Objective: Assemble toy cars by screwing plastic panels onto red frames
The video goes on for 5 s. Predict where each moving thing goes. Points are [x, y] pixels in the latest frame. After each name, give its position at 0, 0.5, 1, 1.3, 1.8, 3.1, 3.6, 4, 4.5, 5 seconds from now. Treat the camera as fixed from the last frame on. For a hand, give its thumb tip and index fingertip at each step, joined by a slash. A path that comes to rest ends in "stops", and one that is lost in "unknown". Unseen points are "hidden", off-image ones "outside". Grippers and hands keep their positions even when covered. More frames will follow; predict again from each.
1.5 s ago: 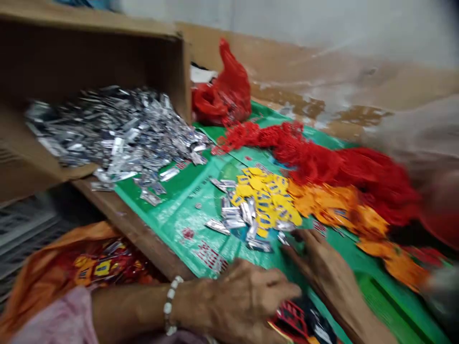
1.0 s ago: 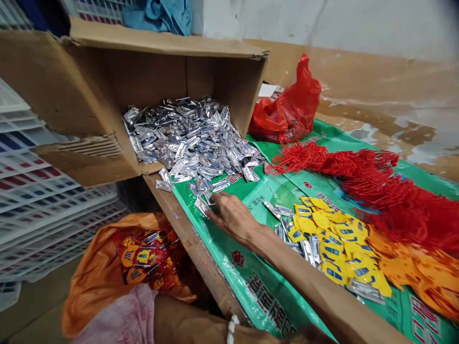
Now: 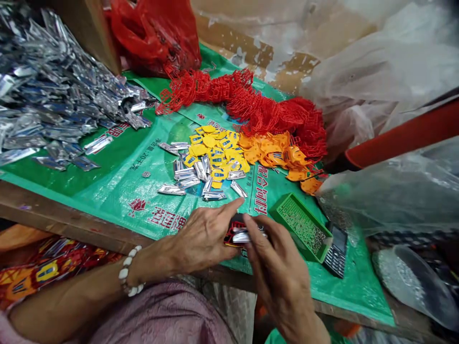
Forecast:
black, red and orange toy car: [242, 232] [243, 232] [247, 233] [252, 236] [248, 236] [252, 236] [253, 235] [249, 244] [242, 286] [243, 265]
chrome plastic side panel: [242, 235] [237, 237] [270, 230] [256, 230] [250, 234] [254, 244] [285, 244] [288, 230] [188, 207] [171, 198]
left hand: [240, 240]/[244, 199] [228, 238]/[243, 202] [247, 243]/[248, 204] [243, 238]/[252, 206] [241, 238]/[254, 208] [260, 250]/[253, 207] [257, 249]/[255, 208] [244, 253]/[253, 217] [243, 314]/[244, 270] [236, 278]/[246, 251]
right hand: [252, 243]/[243, 218] [242, 250]/[242, 222] [281, 259]/[284, 230] [254, 256]/[246, 234] [252, 249]/[246, 231] [268, 254]/[268, 248] [302, 250]/[301, 247] [304, 237]/[302, 231] [201, 212]/[196, 207] [246, 195]/[242, 193]

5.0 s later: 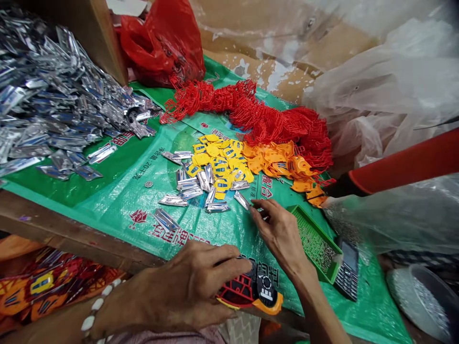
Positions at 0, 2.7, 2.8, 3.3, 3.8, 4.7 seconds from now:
black, red and orange toy car: [247, 288] [235, 243] [235, 243] [250, 259] [255, 261] [250, 256]
chrome plastic side panel: hidden [131, 189] [137, 185] [271, 237] [260, 259] [249, 257]
left hand: [240, 302]/[251, 272] [239, 262]/[245, 252] [245, 276]/[243, 251] [247, 270]/[247, 221] [243, 270]/[261, 217] [239, 270]/[253, 221]
right hand: [250, 208]/[246, 205] [143, 187]/[140, 188] [146, 186]/[148, 188] [277, 243]/[278, 240] [267, 263]/[269, 265] [257, 255]/[256, 263]

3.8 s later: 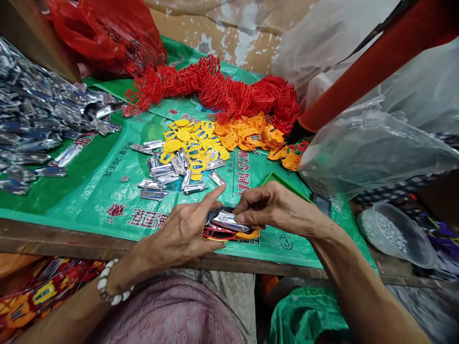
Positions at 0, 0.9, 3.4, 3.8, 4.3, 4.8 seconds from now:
chrome plastic side panel: [229, 222] [221, 223] [223, 234] [224, 231] [230, 225] [229, 225]
left hand: [222, 237]/[228, 186] [220, 239]/[226, 193] [237, 247]/[234, 201] [228, 237]/[235, 196] stops
right hand: [234, 223]/[239, 226] [228, 220]/[228, 227] [241, 252]/[224, 233] [236, 235]/[231, 229] [237, 234]/[235, 222] [237, 232]/[235, 223]

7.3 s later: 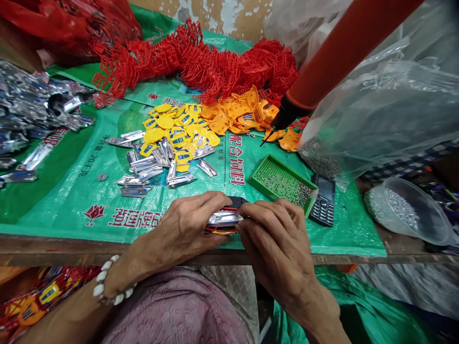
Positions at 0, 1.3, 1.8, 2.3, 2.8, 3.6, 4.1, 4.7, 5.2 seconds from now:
left hand: [224, 233]/[232, 211] [230, 229]/[234, 209] [230, 222]/[239, 209] [227, 220]/[240, 212] [228, 225]/[235, 209] [222, 223]/[224, 210] [221, 219]/[221, 207] [229, 222]/[226, 209] [229, 225]/[223, 209]
right hand: [247, 227]/[236, 228] [234, 226]/[228, 227] [249, 229]/[246, 216] [251, 230]/[250, 226] [245, 226]/[245, 221] [244, 222]/[246, 215] stops

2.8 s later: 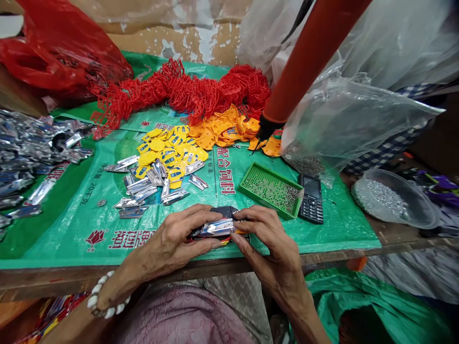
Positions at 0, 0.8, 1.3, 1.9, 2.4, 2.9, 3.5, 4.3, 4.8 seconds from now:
chrome plastic side panel: [217, 227] [219, 225] [218, 221] [219, 222] [218, 225] [221, 223] [221, 220] stops
left hand: [219, 234]/[225, 218] [214, 232]/[215, 220] [212, 229]/[212, 218] [218, 230]/[216, 219] [218, 234]/[214, 219] [221, 232]/[219, 220] stops
right hand: [236, 233]/[234, 228] [234, 229]/[234, 222] [233, 228]/[235, 221] [233, 228]/[235, 221] [233, 229]/[234, 220] [234, 228]/[234, 217] stops

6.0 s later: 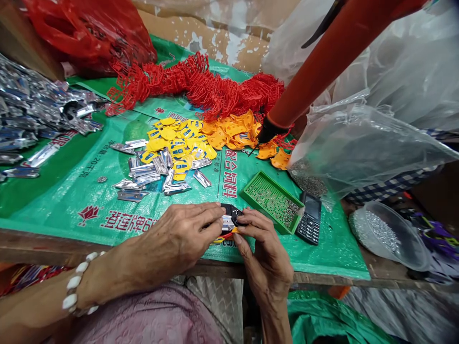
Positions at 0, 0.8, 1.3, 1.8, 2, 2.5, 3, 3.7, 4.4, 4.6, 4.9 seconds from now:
black, red and orange toy car: [227, 222] [227, 222] [226, 221] [221, 220] [212, 222] [207, 224] [206, 224] [218, 225] [222, 227] [219, 228] [218, 228]
left hand: [215, 228]/[222, 229] [218, 222]/[225, 227] [221, 233]/[226, 223] [218, 236]/[224, 220] [217, 239]/[223, 219] [211, 241]/[211, 211] [215, 223]/[213, 215] [219, 221]/[218, 217] [231, 223]/[222, 226] [230, 224]/[221, 224] [228, 223]/[221, 222]
right hand: [237, 235]/[236, 232] [236, 235]/[236, 231] [237, 231]/[238, 227] [230, 231]/[228, 219] [224, 224]/[216, 215] [224, 226]/[217, 223] [222, 230]/[216, 228] [225, 231]/[227, 220] [231, 234]/[233, 239] [232, 237]/[228, 241] [231, 236]/[231, 243]

